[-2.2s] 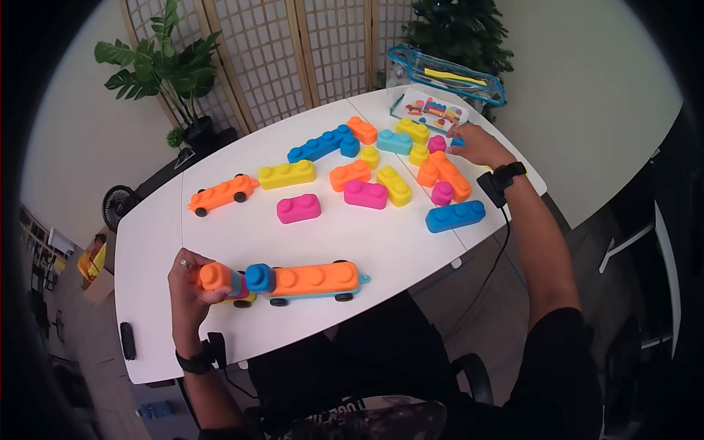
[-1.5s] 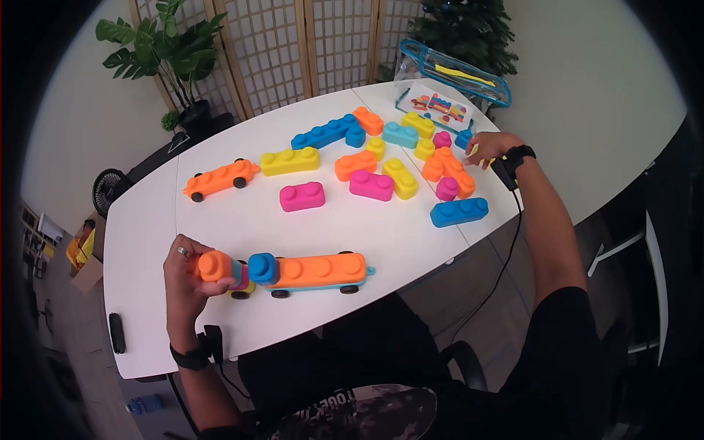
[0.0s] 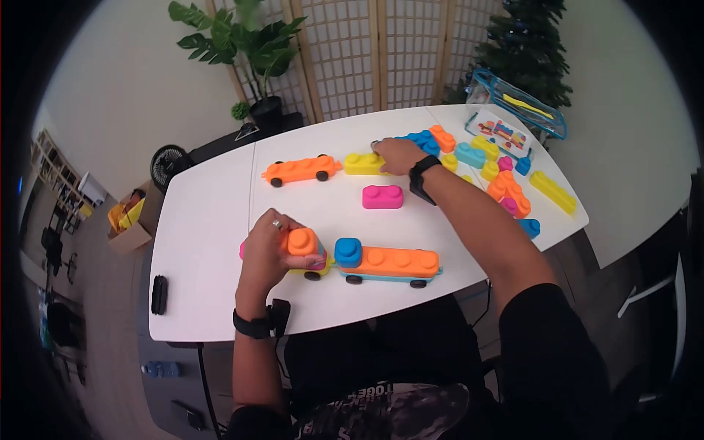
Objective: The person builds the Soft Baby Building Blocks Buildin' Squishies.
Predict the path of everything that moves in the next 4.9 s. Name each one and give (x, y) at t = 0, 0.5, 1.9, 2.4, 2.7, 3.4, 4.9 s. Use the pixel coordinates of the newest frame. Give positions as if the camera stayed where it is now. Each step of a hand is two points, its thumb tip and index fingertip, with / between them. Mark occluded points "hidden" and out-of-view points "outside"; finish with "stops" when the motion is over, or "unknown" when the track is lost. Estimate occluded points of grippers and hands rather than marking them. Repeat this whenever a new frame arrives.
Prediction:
long yellow three-stud block: (367, 164) (417, 171) (389, 265) stops
pink two-stud block: (383, 197) (383, 197) (379, 197) (342, 242) (346, 245) (355, 251) (355, 251)
pink two-stud block: (443, 197) (443, 197) (443, 197) (443, 197) (443, 197) (443, 197) (412, 249)
right hand: (382, 170)/(378, 154) (437, 187)/(430, 158) (387, 208)/(366, 185) (355, 261)/(323, 222) (360, 260)/(327, 225) (412, 206)/(417, 169) (412, 271)/(396, 218)

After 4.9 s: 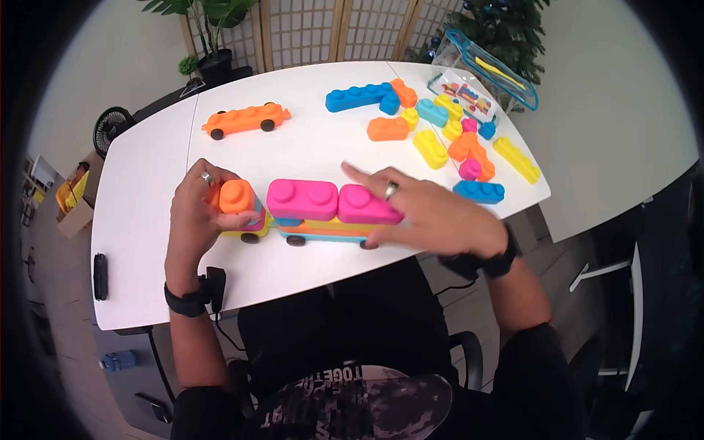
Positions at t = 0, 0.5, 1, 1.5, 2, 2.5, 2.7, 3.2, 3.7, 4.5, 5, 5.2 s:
toy train engine with yellow base: (238, 209) (236, 205) (234, 210) (234, 210) (240, 209) (236, 208) (233, 209) (232, 213) (230, 212) (179, 209) (177, 189) (179, 187)
teal wheeled train car with blocks: (327, 233) (327, 233) (327, 233) (327, 233) (327, 233) (327, 233) (327, 233) (327, 233) (327, 233) (258, 235) (252, 227) (257, 226)
long yellow three-stud block: (336, 224) (336, 224) (336, 224) (336, 224) (336, 224) (336, 224) (336, 224) (336, 224) (336, 224) (269, 225) (265, 216) (267, 216)
pink two-stud block: (303, 199) (303, 199) (303, 199) (303, 199) (303, 199) (303, 199) (303, 199) (303, 199) (303, 199) (227, 215) (221, 191) (222, 188)
pink two-stud block: (368, 205) (368, 213) (368, 213) (368, 213) (368, 213) (368, 213) (368, 213) (368, 213) (368, 213) (282, 215) (274, 206) (277, 202)
long blue four-stud block: (357, 97) (339, 98) (318, 162) (315, 187) (314, 189) (333, 190) (333, 190) (333, 190) (333, 190) (251, 191) (247, 177) (249, 174)
small orange one-stud block: (459, 150) hidden hidden hidden hidden (460, 151) (463, 142) (279, 164) (280, 160) (200, 177) (197, 146) (198, 143)
orange wheeled base: (245, 120) (245, 120) (245, 120) (245, 120) (245, 120) (245, 120) (245, 120) (245, 120) (245, 120) (245, 123) (364, 197) (366, 220)
left hand: (261, 217)/(229, 187) (261, 218)/(218, 193) (257, 216)/(229, 186) (253, 214)/(228, 187) (252, 214)/(223, 187) (255, 213)/(225, 188) (254, 215)/(226, 187) (256, 214)/(229, 187) (249, 211)/(224, 183) (161, 175)/(170, 175) (168, 148)/(181, 149) (170, 151)/(182, 149)
right hand: (370, 231)/(351, 167) (356, 103)/(343, 90) (327, 187)/(301, 137) (342, 220)/(300, 163) (336, 215)/(287, 164) (469, 145)/(465, 140) (467, 133)/(463, 129) (270, 164)/(261, 149) (385, 185)/(390, 131) (265, 132)/(261, 110) (399, 213)/(388, 180) (401, 235)/(388, 203)

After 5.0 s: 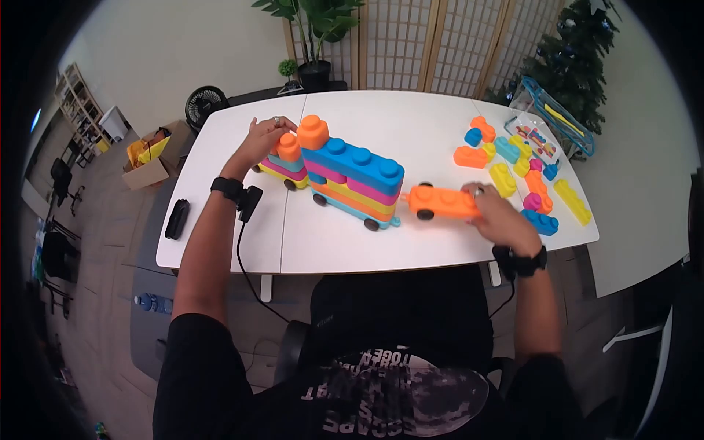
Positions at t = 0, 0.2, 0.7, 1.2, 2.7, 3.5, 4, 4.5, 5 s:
toy train engine with yellow base: (284, 163) (284, 162) (285, 160) hidden (292, 146) (306, 140) stops
pink two-stud block: (326, 173) (325, 173) (325, 174) (331, 172) hidden (343, 165) stops
pink two-stud block: (372, 192) (374, 192) (373, 194) (373, 196) (356, 194) (370, 197) stops
small orange one-stud block: (312, 132) (312, 131) (307, 133) (310, 129) (315, 111) (334, 110) stops
orange wheeled base: (443, 202) (441, 222) (440, 222) (434, 220) (430, 226) (429, 236) stops
blue three-stud block: (541, 223) (541, 223) (541, 223) (541, 223) (541, 223) (531, 221) (422, 217) (417, 223) (427, 223)
left hand: (286, 127)/(295, 132) (284, 131)/(294, 133) (294, 124)/(303, 124) (311, 111)/(317, 120) (299, 99)/(303, 107) (303, 108)/(302, 100) (306, 108)/(303, 105) (305, 108)/(303, 104) (303, 104)/(299, 112)
right hand: (468, 221)/(464, 192) (467, 239)/(461, 211) (464, 232)/(451, 207) (442, 235)/(439, 204) (436, 240)/(439, 207) (541, 230)/(542, 211) (442, 227)/(432, 201) (435, 234)/(416, 205) (529, 169)/(533, 163)

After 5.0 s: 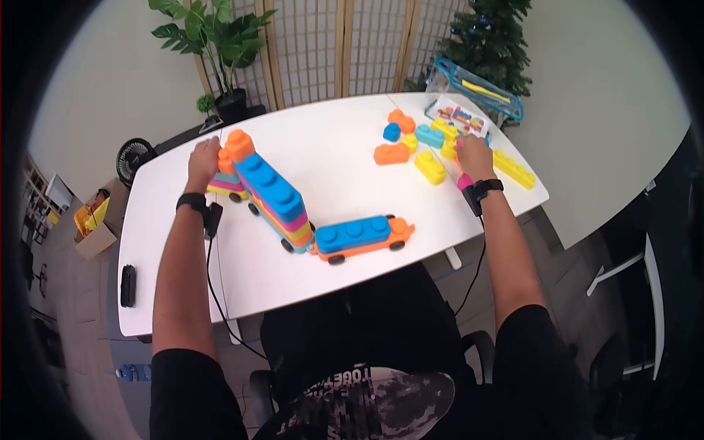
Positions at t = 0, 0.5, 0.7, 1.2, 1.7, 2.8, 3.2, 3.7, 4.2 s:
small yellow one-stud block: (450, 150) (435, 146) (404, 211) (397, 225) (399, 223) (403, 222) (403, 223) (402, 223) (397, 225)
right hand: (455, 149)/(458, 142) (444, 146)/(445, 135) (413, 209)/(410, 196) (403, 224)/(399, 217) (405, 224)/(398, 209) (410, 227)/(407, 211) (414, 224)/(404, 208) (410, 224)/(400, 214) (407, 225)/(398, 209)

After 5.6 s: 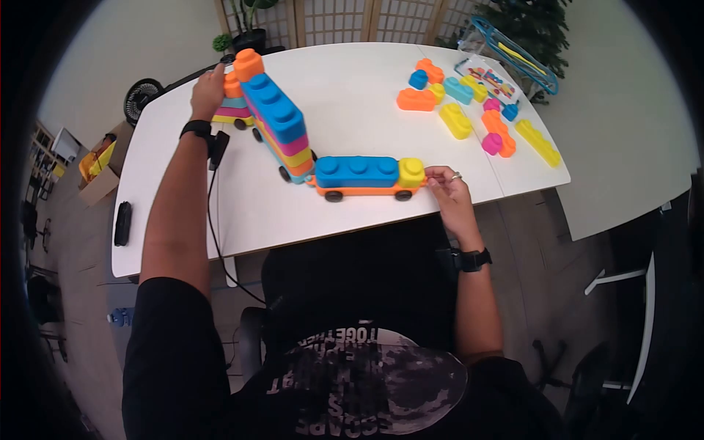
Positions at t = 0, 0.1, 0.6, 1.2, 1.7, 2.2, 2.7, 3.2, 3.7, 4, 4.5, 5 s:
teal wheeled train car with blocks: (275, 157) (275, 157) (275, 157) (278, 163) (282, 161) (287, 163) stops
small orange one-stud block: (248, 64) (248, 64) (246, 65) (248, 69) (241, 70) (254, 67) (256, 63) (262, 61) stops
orange two-stud block: (416, 100) (416, 100) (416, 100) (416, 100) (416, 100) (416, 100) (416, 100) (416, 100) (416, 100) (416, 100) (384, 93) (323, 166)
left hand: (221, 77)/(221, 72) (221, 77)/(220, 72) (222, 77)/(222, 73) (225, 70)/(221, 76) (219, 82)/(221, 71) (228, 85)/(239, 70) (228, 84)/(237, 67) (232, 76)/(236, 71) (233, 81)/(242, 68) stops
right hand: (430, 180)/(423, 173) (428, 180)/(423, 176) (424, 186)/(421, 176) (424, 184)/(420, 174) (431, 173)/(426, 158) (431, 170)/(426, 163) (450, 171)/(444, 162) (452, 127)/(456, 107) (456, 130)/(454, 105) (457, 128)/(458, 103) (378, 105)/(384, 84) (330, 191)/(321, 148)

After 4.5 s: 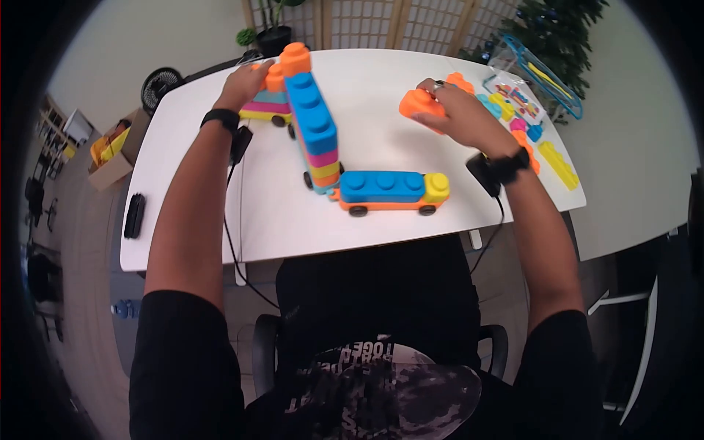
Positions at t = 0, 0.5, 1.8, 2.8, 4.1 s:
orange two-stud block: (422, 107) (357, 178) (379, 172) stops
orange two-stud block: (460, 84) (460, 84) (437, 168) (421, 180) (433, 176)
left hand: (262, 76)/(273, 61) (262, 78)/(272, 62) (263, 79)/(270, 66) (262, 78)/(270, 66) (305, 208)/(292, 206)
right hand: (416, 118)/(423, 97) (361, 204)/(355, 158) (457, 183)/(436, 149) (432, 201)/(426, 163) (481, 148)/(485, 127)

